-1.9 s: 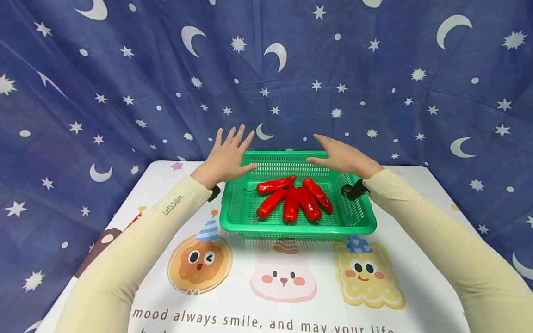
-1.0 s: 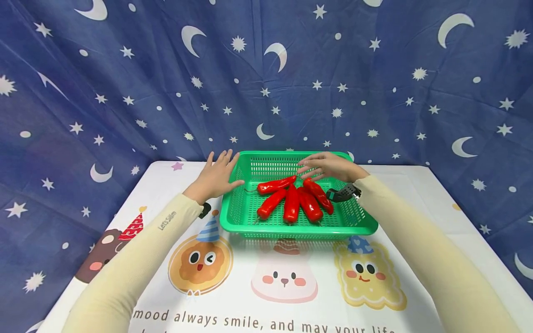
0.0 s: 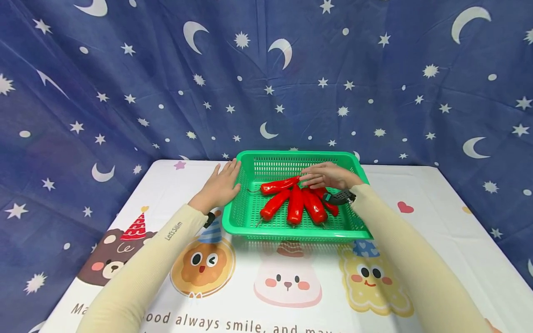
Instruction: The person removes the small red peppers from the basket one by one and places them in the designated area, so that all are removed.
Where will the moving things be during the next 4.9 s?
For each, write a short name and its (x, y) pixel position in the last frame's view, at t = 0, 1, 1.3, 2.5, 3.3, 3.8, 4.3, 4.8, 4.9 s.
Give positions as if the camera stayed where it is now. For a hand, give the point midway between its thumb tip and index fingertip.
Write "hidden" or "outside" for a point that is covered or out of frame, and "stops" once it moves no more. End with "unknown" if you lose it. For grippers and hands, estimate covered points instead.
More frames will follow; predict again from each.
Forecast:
red pepper: (323, 197) (323, 197) (319, 194) (311, 191) (309, 187) (304, 185) (302, 184) stops
right hand: (304, 172) (316, 176) (314, 182) (311, 189) (311, 189) (307, 183) (303, 183) (307, 179) (306, 178)

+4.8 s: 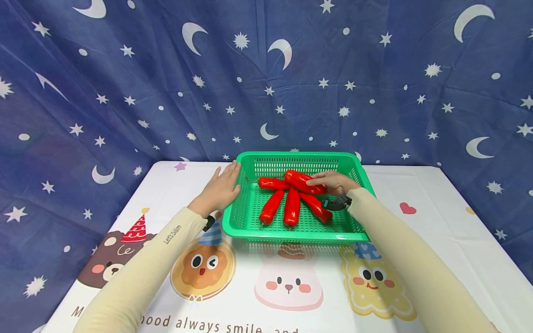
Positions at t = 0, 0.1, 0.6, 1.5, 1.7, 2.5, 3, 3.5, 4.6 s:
red pepper: (304, 183) (304, 181) (304, 176) (304, 182) (305, 183) (302, 167) (311, 156) (338, 154) (413, 170)
right hand: (307, 180) (307, 179) (308, 174) (312, 185) (313, 185) (315, 164) (325, 154) (352, 149) (432, 169)

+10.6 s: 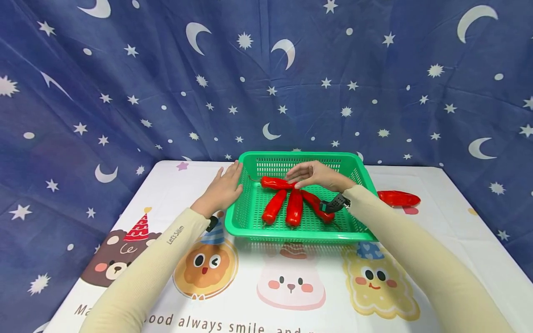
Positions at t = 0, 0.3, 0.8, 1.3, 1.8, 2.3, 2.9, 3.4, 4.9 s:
red pepper: (295, 207) (295, 207) (293, 207) (289, 212) (286, 216) (280, 217) (282, 217) (282, 216) (290, 187)
right hand: (290, 181) (289, 187) (293, 192) (296, 203) (294, 209) (290, 207) (289, 205) (291, 211) (300, 178)

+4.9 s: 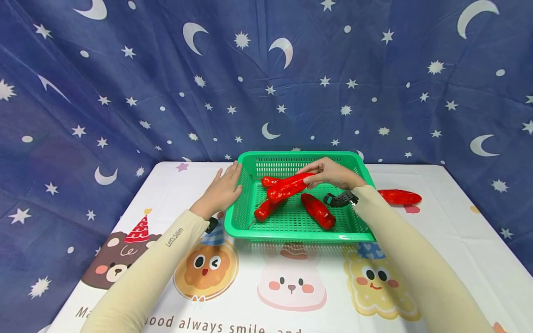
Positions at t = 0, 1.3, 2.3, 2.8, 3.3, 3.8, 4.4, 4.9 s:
red pepper: (290, 187) (328, 153) (371, 149) (400, 155) (418, 170) (423, 189) (418, 203) (411, 209)
right hand: (299, 178) (340, 148) (384, 143) (417, 152) (436, 167) (442, 185) (438, 200) (431, 207)

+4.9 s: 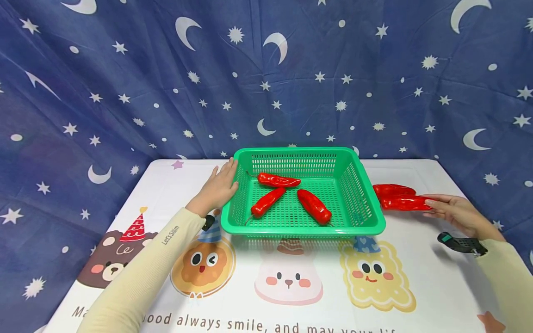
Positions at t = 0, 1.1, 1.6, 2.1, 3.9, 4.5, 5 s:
right hand: (425, 201) (415, 205) unknown

